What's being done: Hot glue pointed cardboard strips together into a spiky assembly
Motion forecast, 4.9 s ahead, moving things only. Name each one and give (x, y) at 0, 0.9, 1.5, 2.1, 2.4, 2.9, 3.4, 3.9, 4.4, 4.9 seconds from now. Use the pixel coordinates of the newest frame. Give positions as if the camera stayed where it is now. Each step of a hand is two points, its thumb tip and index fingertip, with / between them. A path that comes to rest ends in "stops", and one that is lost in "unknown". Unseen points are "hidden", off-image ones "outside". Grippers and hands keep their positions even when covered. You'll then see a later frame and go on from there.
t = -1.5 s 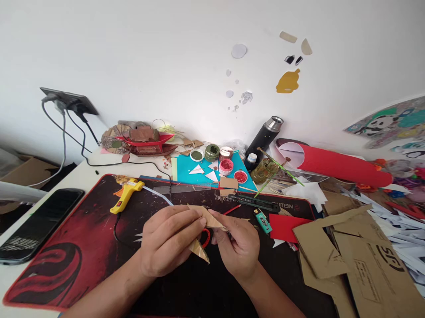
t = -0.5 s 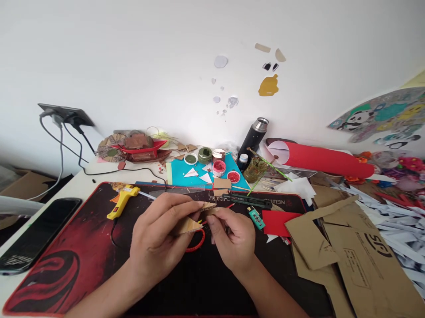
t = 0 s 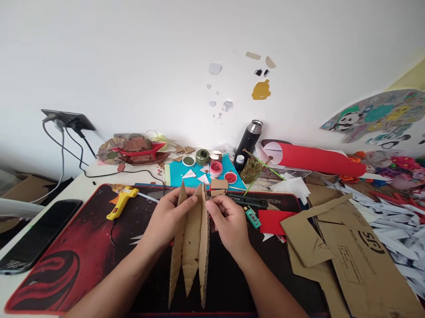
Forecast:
pointed cardboard strip assembly: (191, 240) (190, 233) (189, 235) (195, 231) (193, 224) (184, 218) (190, 221) (190, 220) (194, 217) (195, 217)
left hand: (200, 195)/(199, 193) (198, 195)/(197, 193) (199, 196)/(199, 196) (199, 197)/(197, 197) (192, 208)/(196, 205) (188, 229)/(196, 226) (189, 220)/(191, 223) (187, 214)/(192, 216) (191, 215)/(195, 213) (192, 212)/(196, 213)
right hand: (207, 200)/(206, 209) (204, 198)/(205, 205) (202, 199)/(204, 205) (203, 200)/(205, 205) (202, 213)/(202, 206) (199, 229)/(191, 204) (201, 227)/(194, 202) (203, 221)/(195, 200) (209, 212)/(201, 200) (207, 215)/(198, 197)

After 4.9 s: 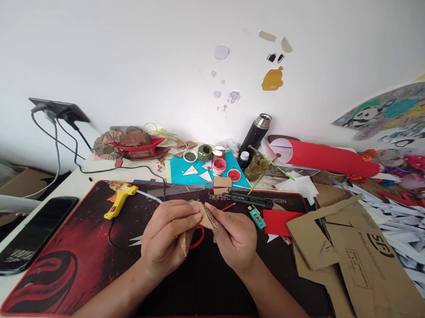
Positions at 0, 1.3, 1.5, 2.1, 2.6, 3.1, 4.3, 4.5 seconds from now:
pointed cardboard strip assembly: (199, 223) (198, 221) (198, 221) (198, 221) (199, 221) (198, 221) (186, 234) (191, 233)
left hand: (196, 218)/(201, 220) (196, 214)/(200, 213) (197, 216)/(200, 216) (195, 217)/(200, 216) (197, 216)/(201, 217) (195, 218)/(199, 217) (187, 187)/(183, 186) (199, 195)/(195, 195)
right hand: (212, 220)/(203, 201) (208, 221)/(200, 202) (208, 220)/(201, 202) (208, 220)/(202, 202) (208, 220)/(201, 202) (208, 220)/(202, 203) (208, 212)/(199, 207) (208, 207)/(201, 202)

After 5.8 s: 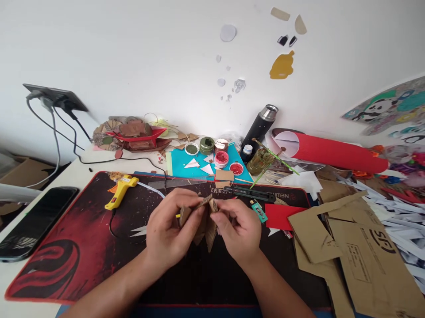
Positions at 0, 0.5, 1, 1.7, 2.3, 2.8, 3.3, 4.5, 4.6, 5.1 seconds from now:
pointed cardboard strip assembly: (201, 223) (198, 235) (198, 235) (194, 221) (193, 229) (192, 230) (195, 231) stops
left hand: (200, 205)/(202, 204) (191, 238)/(201, 236) (191, 240)/(200, 237) (190, 196)/(189, 197) (201, 189)/(195, 191) (200, 191)/(198, 189) (204, 193)/(199, 193) (206, 196)/(201, 195) stops
right hand: (210, 211)/(210, 206) (214, 246)/(208, 226) (215, 243)/(211, 225) (207, 220)/(205, 208) (205, 199)/(207, 202) (205, 194)/(209, 201) (210, 188)/(213, 198) (209, 191)/(218, 206) (210, 190)/(216, 205) (212, 189)/(212, 203)

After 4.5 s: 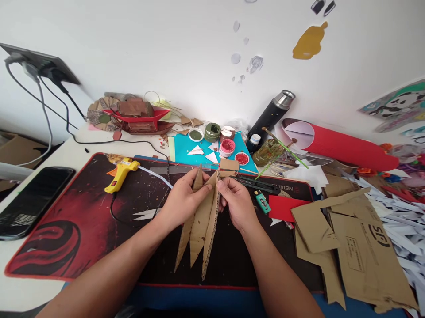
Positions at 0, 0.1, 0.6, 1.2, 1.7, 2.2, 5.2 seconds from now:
pointed cardboard strip assembly: (199, 221) (200, 221) (202, 220) (201, 207) (203, 204) (202, 204) (93, 225)
yellow hot glue gun: (122, 172) (122, 172) (122, 172) (122, 172) (122, 172) (122, 172) (168, 182)
left hand: (212, 185)/(206, 184) (213, 185)/(207, 183) (214, 183)/(207, 182) (207, 174)/(203, 173) (209, 174)/(206, 176) (209, 174)/(206, 174) (92, 166)/(123, 162)
right hand: (217, 180)/(224, 195) (218, 179)/(222, 194) (219, 178)/(217, 192) (213, 181)/(215, 188) (217, 180)/(217, 185) (218, 179)/(217, 185) (163, 181)/(163, 179)

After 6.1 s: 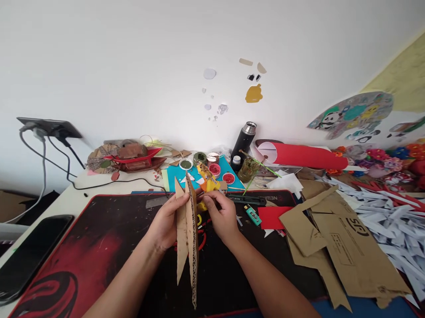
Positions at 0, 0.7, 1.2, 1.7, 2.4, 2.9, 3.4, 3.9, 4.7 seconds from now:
pointed cardboard strip assembly: (187, 231) (199, 233) (201, 233) (199, 227) (192, 221) (189, 228) (192, 228) (188, 229) (199, 242)
yellow hot glue gun: (210, 185) (218, 185) (221, 187) (228, 188) (226, 188) (223, 189) (220, 192) (223, 190) (223, 189)
left hand: (193, 195)/(198, 190) (199, 200)/(205, 194) (204, 201)/(206, 197) (201, 196)/(196, 194) (173, 181)/(190, 185) (182, 183)/(183, 193) (182, 181)/(189, 192) (185, 188)/(196, 195) (194, 189)/(206, 193)
right hand: (203, 197)/(198, 201) (209, 195)/(213, 199) (215, 192)/(209, 191) (217, 192)/(214, 191) (220, 188)/(214, 189) (216, 190)/(211, 192) (213, 192)/(208, 196) (217, 189)/(212, 194) (212, 192)/(212, 195)

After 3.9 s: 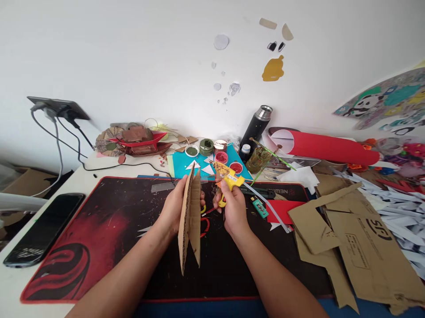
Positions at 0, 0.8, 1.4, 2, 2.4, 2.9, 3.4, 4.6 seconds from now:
pointed cardboard strip assembly: (191, 216) (202, 230) (205, 227) (210, 210) (210, 210) (218, 200) (206, 211) (203, 211)
yellow hot glue gun: (229, 180) (229, 179) (233, 177) (246, 174) (237, 176) (247, 175) (238, 175) (228, 180)
left hand: (190, 175)/(201, 183) (198, 176)/(212, 182) (201, 179)/(218, 187) (218, 195)/(223, 204) (218, 194)/(221, 202) (225, 201)/(217, 210) (207, 190)/(222, 201) (208, 188)/(206, 180)
right hand: (223, 179)/(217, 183) (217, 181)/(217, 184) (217, 182)/(222, 184) (231, 174)/(233, 179) (222, 179)/(226, 184) (232, 175)/(237, 180) (223, 180)/(227, 184) (215, 183)/(218, 187)

